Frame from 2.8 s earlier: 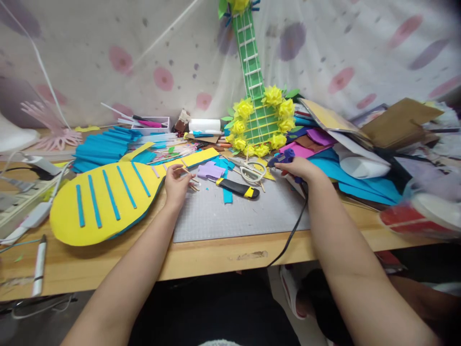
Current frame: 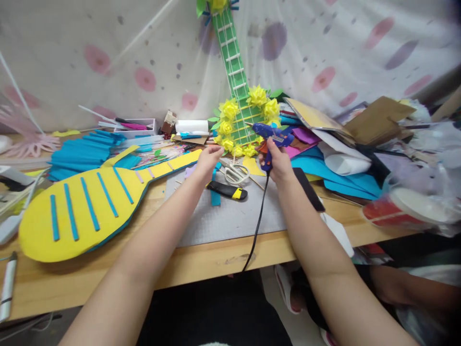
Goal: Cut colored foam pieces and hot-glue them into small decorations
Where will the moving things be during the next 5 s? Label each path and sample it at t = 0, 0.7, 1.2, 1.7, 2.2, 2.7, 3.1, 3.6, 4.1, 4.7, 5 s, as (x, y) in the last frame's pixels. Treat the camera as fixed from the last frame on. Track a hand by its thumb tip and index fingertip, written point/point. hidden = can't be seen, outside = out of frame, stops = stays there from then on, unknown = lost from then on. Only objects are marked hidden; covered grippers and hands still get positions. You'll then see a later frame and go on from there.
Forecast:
blue hot glue gun: (271, 135) (208, 173) (205, 175) (204, 176) (204, 176) (204, 174) (206, 172) (207, 171) (204, 176) (203, 180) (258, 149)
left hand: (223, 148)/(222, 148) (173, 169)/(170, 170) (177, 172)/(174, 173) (177, 172)/(175, 173) (177, 172)/(176, 174) (179, 173)/(177, 175) (180, 174)/(179, 176) (180, 175)/(180, 177) (179, 174)/(178, 178) (178, 172)/(176, 176) (173, 169)/(171, 176)
right hand: (268, 135)/(260, 144) (205, 179)/(212, 185) (203, 181)/(211, 188) (202, 183)/(211, 188) (201, 182)/(209, 186) (202, 180)/(209, 184) (203, 178)/(209, 183) (203, 177)/(210, 182) (201, 181)/(209, 185) (201, 187)/(209, 189) (247, 156)/(249, 164)

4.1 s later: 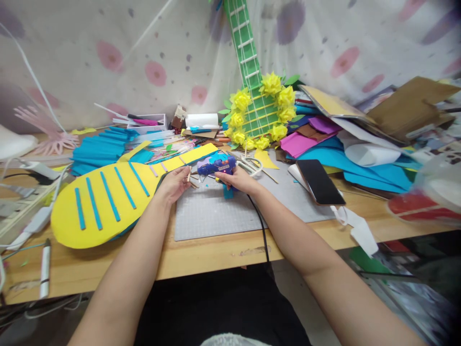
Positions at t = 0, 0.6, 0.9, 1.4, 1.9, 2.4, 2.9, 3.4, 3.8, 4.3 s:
blue hot glue gun: (218, 168) (216, 172) (273, 139) (279, 161) (280, 165) stops
short wooden stick: (189, 176) (187, 174) (184, 169) (186, 171) (186, 171) (188, 170) (191, 171) (225, 153) stops
lavender foam piece: (204, 164) (204, 164) (204, 164) (204, 164) (204, 164) (204, 164) (204, 164) (204, 164) (204, 164) (215, 166)
left hand: (191, 167)/(190, 171) (190, 165)/(188, 169) (186, 162)/(183, 169) (187, 164)/(185, 168) (188, 163)/(185, 165) (186, 161)/(188, 169) (189, 164)/(191, 165) (182, 158)/(183, 168) (202, 167)/(195, 169) (206, 167)/(201, 161)
right hand: (214, 173)/(221, 178) (214, 179)/(221, 181) (261, 147)/(263, 155) (268, 166)/(274, 168) (222, 162)/(225, 162) (189, 173)/(189, 178) (190, 173)/(192, 178) (222, 157)/(224, 160) (226, 154)/(228, 159) (226, 155)/(226, 160)

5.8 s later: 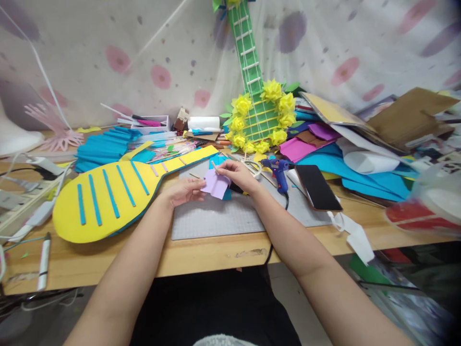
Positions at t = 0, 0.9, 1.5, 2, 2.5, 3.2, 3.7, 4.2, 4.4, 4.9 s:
lavender foam piece: (215, 185) (200, 162) (202, 162) (202, 159) (196, 161) (200, 165) stops
left hand: (207, 183)/(207, 185) (202, 173)/(204, 172) (200, 172)/(202, 172) (204, 170)/(202, 170) (197, 166)/(198, 167) (198, 168)/(202, 170) (202, 171)/(201, 170) (200, 170)/(198, 169) (202, 171)/(199, 170) (201, 171)/(201, 173)
right hand: (217, 171)/(217, 172) (205, 175)/(206, 179) (205, 176)/(207, 181) (204, 176)/(206, 181) (198, 172)/(212, 171) (203, 176)/(216, 172) (202, 179)/(212, 176) (197, 179)/(209, 172) stops

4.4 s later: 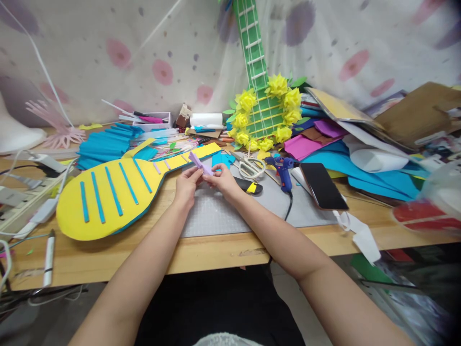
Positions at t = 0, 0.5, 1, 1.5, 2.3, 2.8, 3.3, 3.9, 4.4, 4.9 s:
right hand: (201, 176)/(213, 170) (201, 177)/(214, 171) (199, 177)/(210, 166) (203, 174)/(214, 167) (202, 173)/(214, 166) (208, 168)/(220, 161) (207, 168)/(221, 159) (205, 170)/(217, 161) stops

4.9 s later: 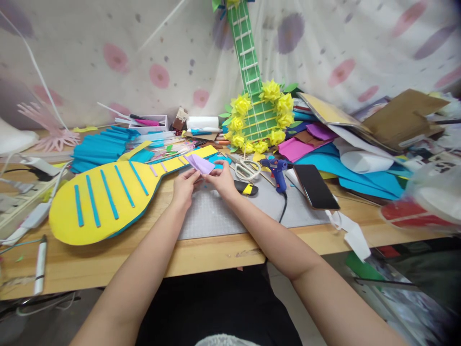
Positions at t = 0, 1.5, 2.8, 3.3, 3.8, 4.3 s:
blue hot glue gun: (277, 169) (282, 155) (242, 152) (219, 164) (218, 164) (216, 162)
lavender foam piece: (200, 163) (189, 164) (191, 165) (189, 165) stops
left hand: (202, 170)/(200, 170) (194, 168)/(191, 169) stops
right hand: (201, 174)/(214, 164) (276, 159)/(279, 166) (239, 159)/(241, 164) (215, 173)/(219, 167) (214, 173)/(217, 168) (212, 173)/(216, 166)

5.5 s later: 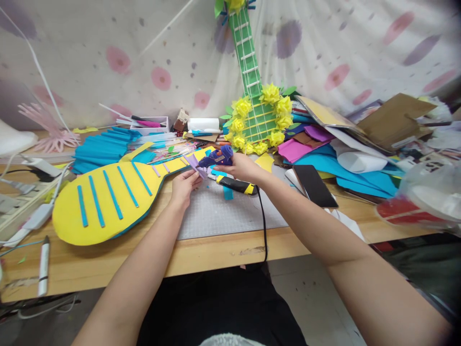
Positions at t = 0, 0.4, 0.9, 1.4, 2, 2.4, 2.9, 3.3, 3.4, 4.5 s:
blue hot glue gun: (218, 158) (220, 160) (221, 162) (253, 150) (282, 163) stops
lavender foam piece: (194, 164) (192, 163) (192, 163) (192, 162) (188, 163) stops
white-handled scissors: (245, 169) (245, 169) (245, 169) (245, 169) (245, 169) (245, 169) (242, 166) (244, 162) (241, 157) (217, 175)
left hand: (202, 171)/(200, 170) (200, 170)/(198, 169) (197, 168)/(195, 168) (193, 168)/(192, 167) (191, 166)/(189, 167) stops
right hand: (214, 168)/(215, 163) (216, 172)/(219, 164) (218, 174)/(218, 164) (245, 158)/(251, 165) (273, 166)/(278, 170) (275, 165)/(294, 156) (243, 173)/(248, 166) (244, 165)/(250, 164) (240, 165)/(245, 160) (210, 181)/(220, 185)

